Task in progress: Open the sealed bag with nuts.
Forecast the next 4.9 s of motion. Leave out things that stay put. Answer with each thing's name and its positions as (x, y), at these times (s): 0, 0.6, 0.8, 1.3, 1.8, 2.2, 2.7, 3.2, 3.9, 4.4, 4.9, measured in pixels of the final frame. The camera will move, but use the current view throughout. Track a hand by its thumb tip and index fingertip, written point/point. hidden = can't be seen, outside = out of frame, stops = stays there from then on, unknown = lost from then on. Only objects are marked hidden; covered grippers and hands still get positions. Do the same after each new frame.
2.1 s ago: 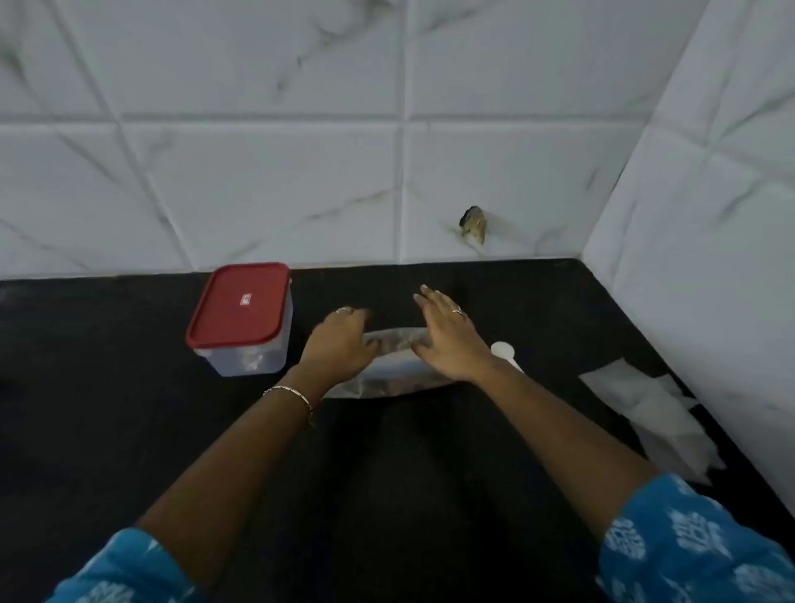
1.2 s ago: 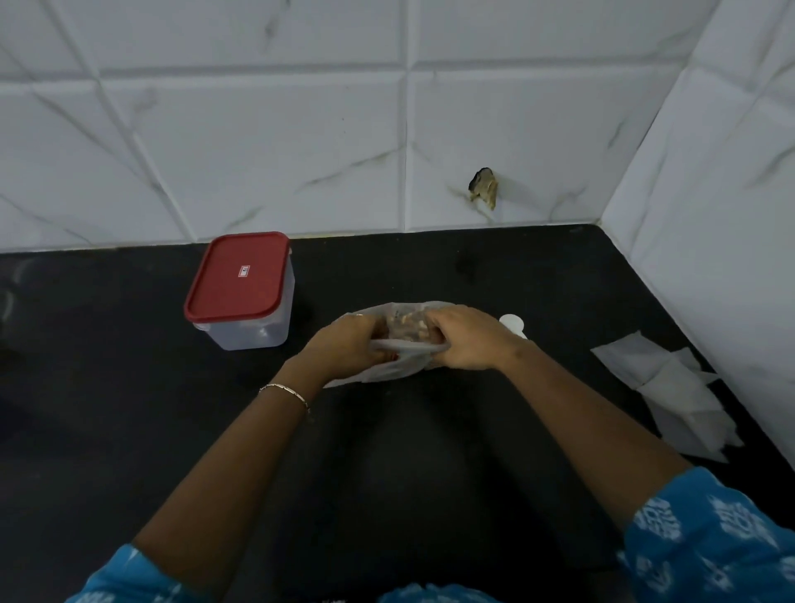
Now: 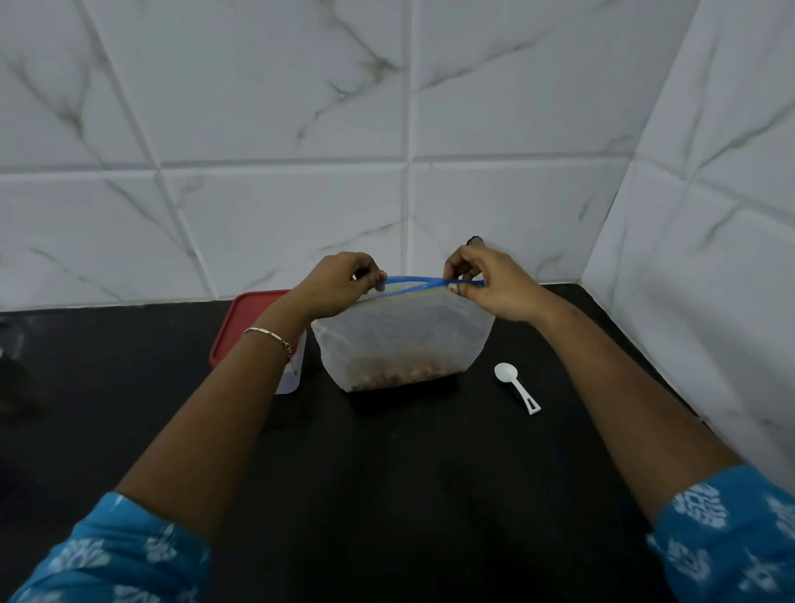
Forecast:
large zip bag of nuts: (402, 334) (410, 341) (410, 337) (406, 316) (412, 322) (414, 352) (414, 379) (414, 367) stops
left hand: (382, 272)/(380, 290) (397, 294)/(403, 291) (376, 317)/(397, 290) (359, 295)/(376, 240) (358, 320)/(373, 281) (345, 346)/(347, 350) (340, 384)/(352, 368) (356, 330)/(365, 351) (363, 346)/(375, 352) (369, 352)/(375, 347) (371, 331)/(379, 343)
right hand: (451, 286)/(445, 279) (440, 300)/(441, 305) (458, 291)/(456, 290) (484, 291)/(460, 249) (482, 301)/(466, 294) (487, 347)/(482, 344) (487, 389)/(477, 371) (470, 349)/(471, 331) (470, 339)/(447, 352) (466, 355)/(457, 356) (464, 354)/(455, 362)

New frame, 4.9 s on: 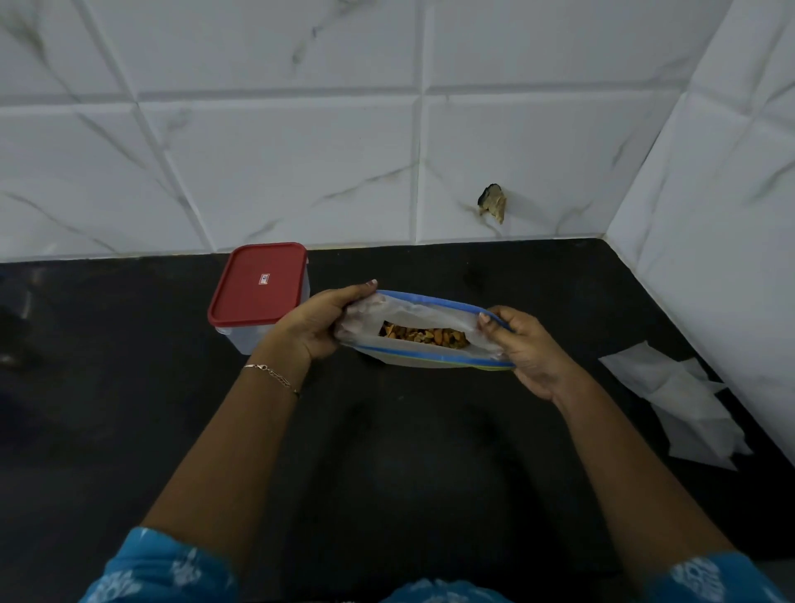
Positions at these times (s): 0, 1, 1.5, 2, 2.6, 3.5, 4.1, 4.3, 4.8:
large zip bag of nuts: (422, 331) (424, 353) (420, 356) (426, 353) (431, 345) (427, 355) (429, 361) (422, 367) (418, 374)
left hand: (377, 289)/(386, 302) (363, 348)/(373, 351) (350, 363)/(368, 354) (345, 330)/(347, 333) (350, 319)/(361, 329) (377, 327)/(377, 307) (365, 336)/(367, 327) (352, 341)/(359, 334) (359, 355)/(364, 348)
right hand: (479, 315)/(468, 323) (480, 374)/(481, 368) (478, 369)/(464, 362) (504, 355)/(509, 348) (509, 344)/(500, 332) (487, 361)/(478, 337) (490, 352)/(481, 340) (489, 364)/(489, 351) (477, 375)/(473, 358)

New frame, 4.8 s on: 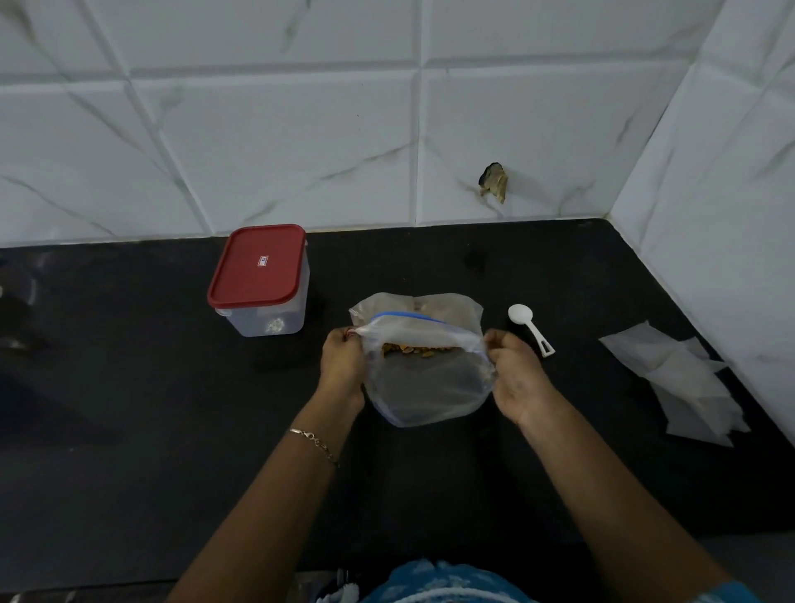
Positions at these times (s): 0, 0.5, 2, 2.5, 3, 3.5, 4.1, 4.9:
large zip bag of nuts: (421, 354) (423, 338) (421, 335) (425, 337) (419, 337) (420, 340) (422, 337) (424, 334)
left hand: (362, 336)/(366, 329) (390, 312)/(385, 326) (394, 321)/(345, 346) (371, 360)/(366, 346) (355, 348)/(366, 336) (351, 313)/(364, 320) (365, 302)/(375, 324) (394, 338)/(409, 322)
right hand: (481, 355)/(477, 338) (468, 332)/(463, 327) (456, 323)/(486, 356) (476, 360)/(481, 350) (483, 359)/(471, 343) (484, 328)/(462, 331) (485, 324)/(469, 329) (459, 358)/(456, 295)

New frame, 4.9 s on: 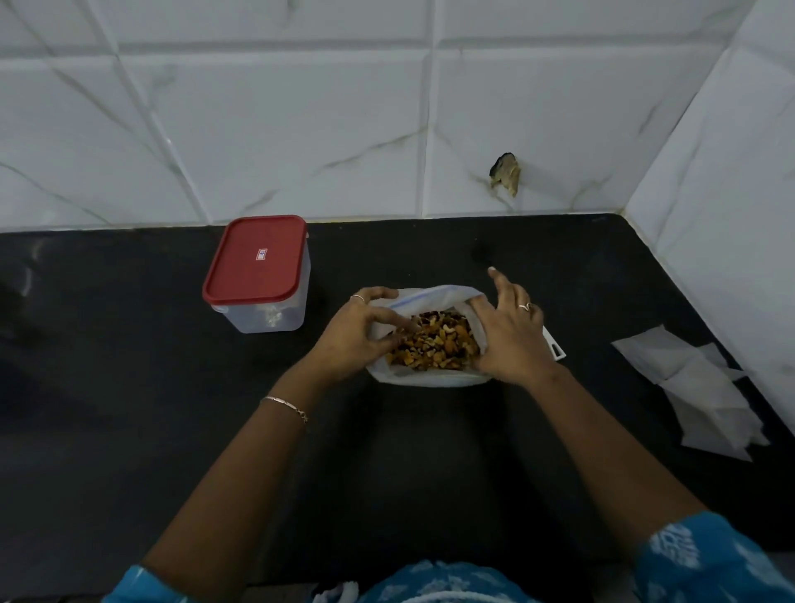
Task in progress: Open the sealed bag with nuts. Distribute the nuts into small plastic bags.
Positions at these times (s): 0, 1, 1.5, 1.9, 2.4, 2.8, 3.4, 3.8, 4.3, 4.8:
small clear plastic bag: (704, 385) (704, 385) (704, 385) (704, 385) (704, 386) (725, 390) (664, 346) (505, 331) (389, 324) (381, 347)
left hand: (400, 342)/(416, 325) (375, 346)/(389, 304) (392, 311)/(404, 301) (483, 301)/(498, 291) (613, 389)/(615, 362) (634, 395)/(633, 368) (611, 339)/(620, 339) (472, 334)/(485, 335) (352, 334)/(363, 333) (340, 341)/(350, 347)
right hand: (467, 362)/(466, 295) (477, 344)/(460, 293) (479, 321)/(460, 302) (566, 339)/(554, 323) (678, 411)/(713, 379) (754, 389)/(752, 383) (712, 342)/(687, 338) (533, 321)/(519, 329) (440, 316)/(430, 312) (440, 320)/(436, 322)

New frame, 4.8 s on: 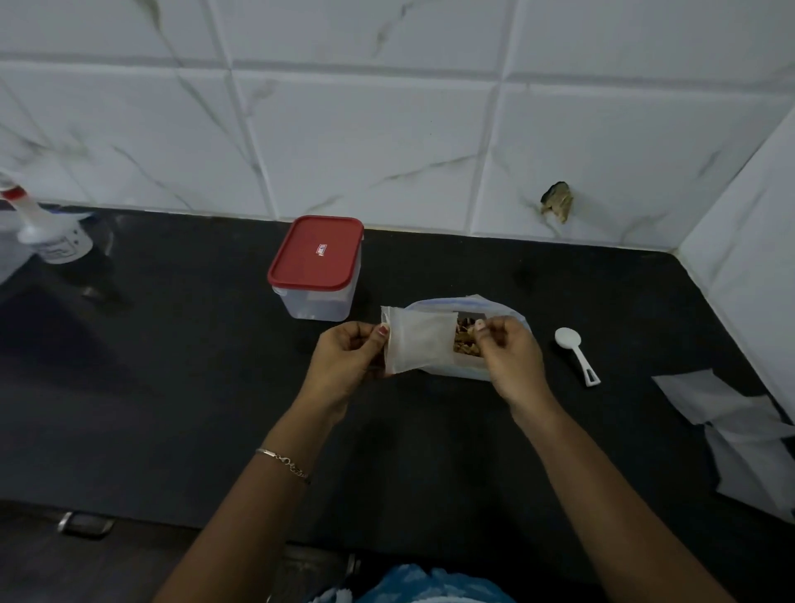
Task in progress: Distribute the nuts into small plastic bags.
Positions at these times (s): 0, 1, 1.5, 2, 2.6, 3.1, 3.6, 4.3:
small clear plastic bag: (419, 339) (423, 365) (436, 359) (430, 362) (435, 349) (435, 348) (462, 350) (531, 343)
left hand: (383, 328)/(391, 335) (420, 346)/(418, 352) (427, 347)/(430, 350) (413, 334)/(408, 336) (426, 353)/(424, 346) (427, 351)/(423, 347) (482, 368)/(475, 323) (557, 360)/(532, 311)
right hand: (476, 323)/(472, 325) (425, 349)/(422, 351) (438, 350)/(437, 348) (447, 353)/(436, 342) (455, 346)/(454, 338) (451, 343)/(449, 340) (459, 349)/(478, 348) (597, 371)/(604, 369)

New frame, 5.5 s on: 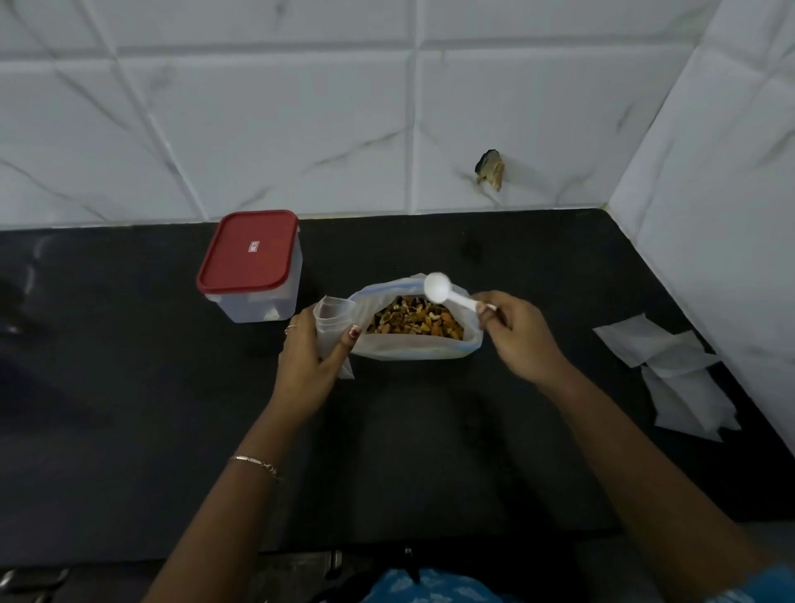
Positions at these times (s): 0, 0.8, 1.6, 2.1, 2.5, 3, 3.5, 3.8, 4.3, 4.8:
small clear plastic bag: (334, 331) (360, 347) (363, 350) (373, 355) (370, 351) (380, 338) (394, 330) (397, 332) (394, 332) (391, 336)
white plastic measuring spoon: (455, 296) (448, 313) (436, 336) (419, 352) (423, 346) (438, 320) (433, 315) (422, 323) (409, 321) (413, 310)
left hand: (358, 327)/(335, 303) (376, 339)/(364, 320) (378, 341)/(368, 321) (390, 354)/(382, 333) (391, 356)/(378, 327) (398, 344)/(377, 312) (408, 335)/(393, 310) (423, 339)/(398, 308) (409, 335)/(389, 316) (408, 336)/(390, 318)
right hand: (482, 306)/(465, 303) (468, 313)/(457, 302) (450, 333)/(441, 324) (436, 352)/(425, 349) (438, 354)/(428, 349) (463, 329)/(449, 325) (459, 319)/(443, 317) (436, 320)/(422, 315) (427, 329)/(417, 316) (447, 312)/(426, 303)

